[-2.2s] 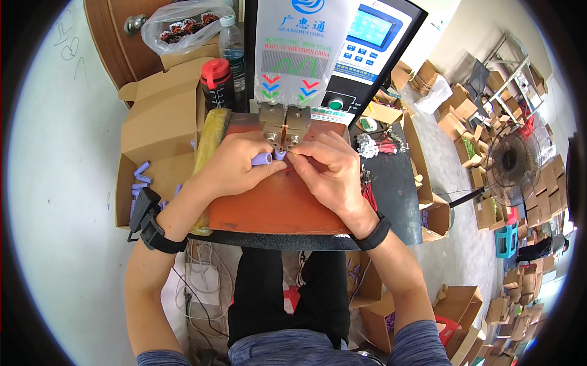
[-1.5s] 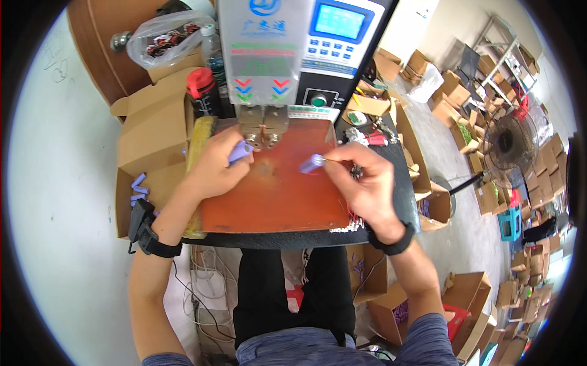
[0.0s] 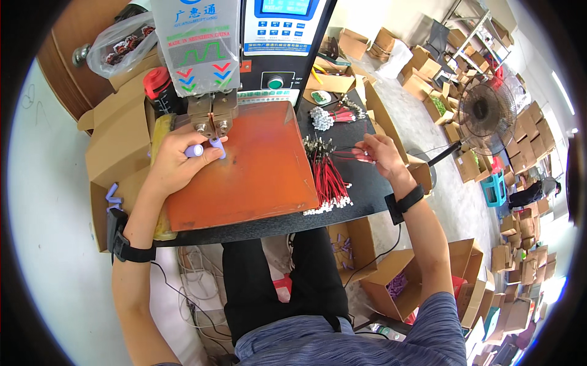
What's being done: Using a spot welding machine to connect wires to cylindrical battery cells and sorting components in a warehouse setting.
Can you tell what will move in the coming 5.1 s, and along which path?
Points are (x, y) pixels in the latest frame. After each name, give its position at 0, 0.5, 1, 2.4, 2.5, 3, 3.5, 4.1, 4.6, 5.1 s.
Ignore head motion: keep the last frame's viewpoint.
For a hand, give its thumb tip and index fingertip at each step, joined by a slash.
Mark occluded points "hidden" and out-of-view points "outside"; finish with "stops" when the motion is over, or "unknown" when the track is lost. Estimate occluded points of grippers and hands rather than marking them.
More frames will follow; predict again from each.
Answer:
red and black connector wire: (351, 154) (352, 163) (348, 159) (318, 128) (301, 122) (246, 127) (245, 130) (241, 136) stops
red and black connector wire: (351, 154) (346, 165) stops
red and black connector wire: (351, 154) (345, 166) stops
right hand: (363, 136)/(359, 143) (363, 146)/(365, 152) (356, 175)/(361, 173) (328, 134)/(319, 131) (305, 132)/(294, 129) (255, 125)/(255, 126) (250, 128)/(249, 125) (244, 137)/(246, 137) stops

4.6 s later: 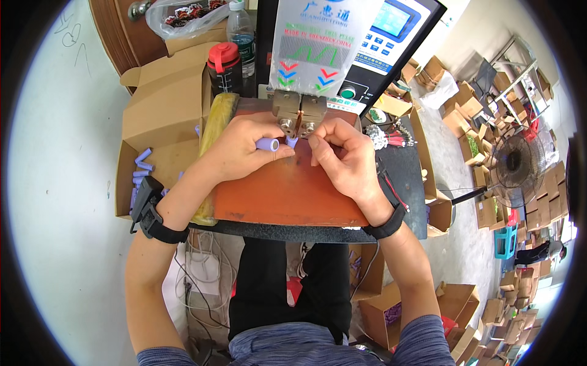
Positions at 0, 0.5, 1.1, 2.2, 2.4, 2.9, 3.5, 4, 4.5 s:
purple battery cell: (292, 142) (291, 144) (279, 145) (293, 143) (293, 141) (291, 143) (303, 147) (415, 251) hidden
purple battery cell: (267, 145) (267, 145) (266, 133) (273, 151) (274, 150) (272, 148) (272, 147) (283, 156) (276, 146)
red and black connector wire: (308, 139) (309, 139) (326, 123) (306, 151) (304, 151) (302, 151) (315, 147) (432, 251) hidden
left hand: (289, 155)/(287, 142) (288, 157)/(285, 144) (282, 135)/(285, 124) (290, 158)/(289, 148) (290, 157)/(283, 149) (288, 156)/(279, 150) (294, 160)/(287, 147) (287, 151)/(271, 151) (280, 155)/(277, 144)
right hand: (312, 141)/(314, 142) (312, 142)/(314, 142) (329, 128)/(330, 118) (316, 145)/(319, 144) (313, 143)/(315, 142) (308, 142)/(312, 140) (323, 147)/(326, 146) (433, 245)/(432, 243) (405, 203)/(404, 201)

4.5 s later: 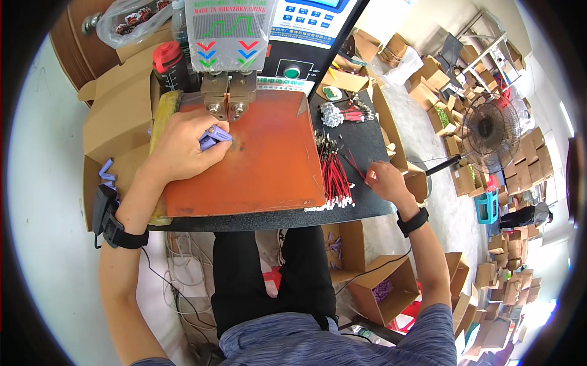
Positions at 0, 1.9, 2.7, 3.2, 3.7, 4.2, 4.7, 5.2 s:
purple battery cell: (219, 135) (232, 128) (236, 128) (234, 128) (234, 128) (234, 129) (223, 131) (225, 128)
purple battery cell: (207, 143) (210, 140) (211, 140) (212, 139) (211, 139) (212, 140) (205, 127) (207, 131)
red and black connector wire: (356, 167) (363, 145) (251, 120) (250, 120) (245, 122) (245, 123) (258, 113) (248, 122)
left hand: (224, 144)/(220, 132) (233, 144)/(226, 135) (235, 143)/(225, 134) (237, 143)/(224, 135) (236, 143)/(222, 136) (237, 142)/(224, 134) (229, 127)/(224, 121) (231, 138)/(228, 127)
right hand: (371, 177)/(371, 175) (367, 146)/(362, 148) (255, 119)/(256, 117) (255, 122)/(257, 123) (248, 124)/(251, 126) (247, 124)/(251, 127) (258, 122)/(259, 115) (254, 121)/(254, 114)

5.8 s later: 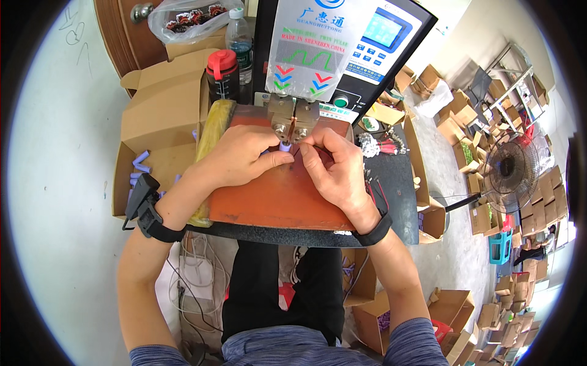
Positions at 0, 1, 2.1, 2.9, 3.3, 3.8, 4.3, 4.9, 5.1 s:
purple battery cell: (264, 152) (264, 153) (237, 143) (262, 149) (253, 147) (253, 144) (261, 147) (262, 148) (249, 150)
purple battery cell: hidden hidden (217, 142) (238, 151) (228, 143) (227, 142) (237, 147) (238, 149) (228, 152)
red and black connector wire: (382, 192) (382, 192) (374, 190) (377, 191) (390, 178) (383, 145) (291, 134) (283, 138) (287, 140)
left hand: (288, 162)/(279, 154) (289, 164)/(283, 150) (244, 149)/(238, 140) (256, 156)/(269, 139) (250, 150)/(250, 142) (249, 146)/(252, 135) (258, 153)/(265, 141) (256, 151)/(264, 141) (255, 154)/(257, 145)
right hand: (306, 147)/(307, 145) (298, 148)/(303, 146) (371, 199)/(378, 194) (384, 192)/(385, 185) (394, 182)/(391, 181) (388, 152)/(388, 148) (301, 143)/(303, 144) (297, 145)/(297, 143) (289, 143)/(293, 141)

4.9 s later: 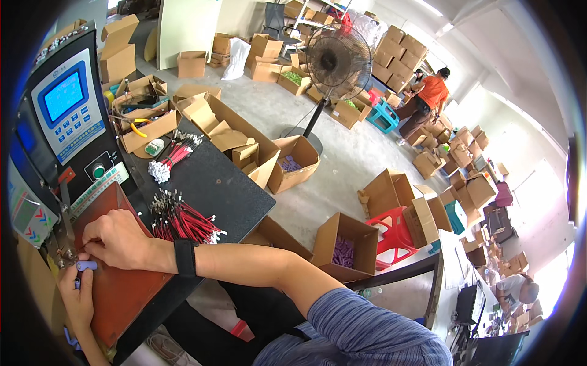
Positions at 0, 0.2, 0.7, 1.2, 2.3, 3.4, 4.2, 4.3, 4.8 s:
purple battery cell: (87, 265) (82, 277) (91, 260) (90, 258) (92, 257) hidden (90, 255) stops
red and black connector wire: (84, 249) (85, 249) (87, 251) (87, 255) (88, 255) (88, 247) (86, 256) (87, 256) (88, 263)
left hand: (86, 272)/(84, 259) (86, 276)/(83, 267) (98, 270)/(91, 257) (98, 267)/(92, 258) (97, 264)/(92, 252) (78, 260)/(76, 250) (97, 266)/(91, 258) stops

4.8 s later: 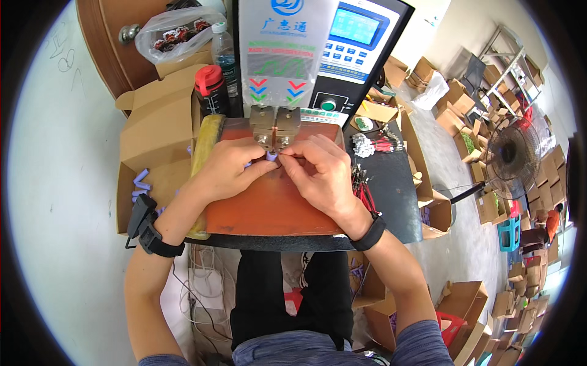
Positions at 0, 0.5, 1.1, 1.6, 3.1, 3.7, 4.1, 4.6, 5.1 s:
purple battery cell: (271, 156) (259, 149) (272, 148) (275, 143) hidden hidden hidden hidden hidden
purple battery cell: (248, 165) (225, 155) (212, 155) (200, 148) (233, 153) (236, 155) (242, 152) (246, 154) (256, 157)
red and black connector wire: hidden hidden hidden hidden (350, 191) (362, 183) (356, 180) (373, 192) (375, 197)
left hand: (274, 167)/(273, 159) (245, 160)/(240, 153) (235, 154)/(220, 156) (226, 148)/(211, 148) (248, 161)/(238, 155) (247, 164)/(244, 152) (246, 163)/(242, 150) (254, 168)/(246, 154) (264, 173)/(257, 156)
right hand: (290, 156)/(293, 154) (278, 154)/(289, 152) (279, 154)/(289, 149) (284, 151)/(293, 145) (352, 196)/(362, 194) (363, 179)/(368, 183) (362, 176)/(369, 177) (380, 184)/(384, 185) (384, 215)/(388, 214)

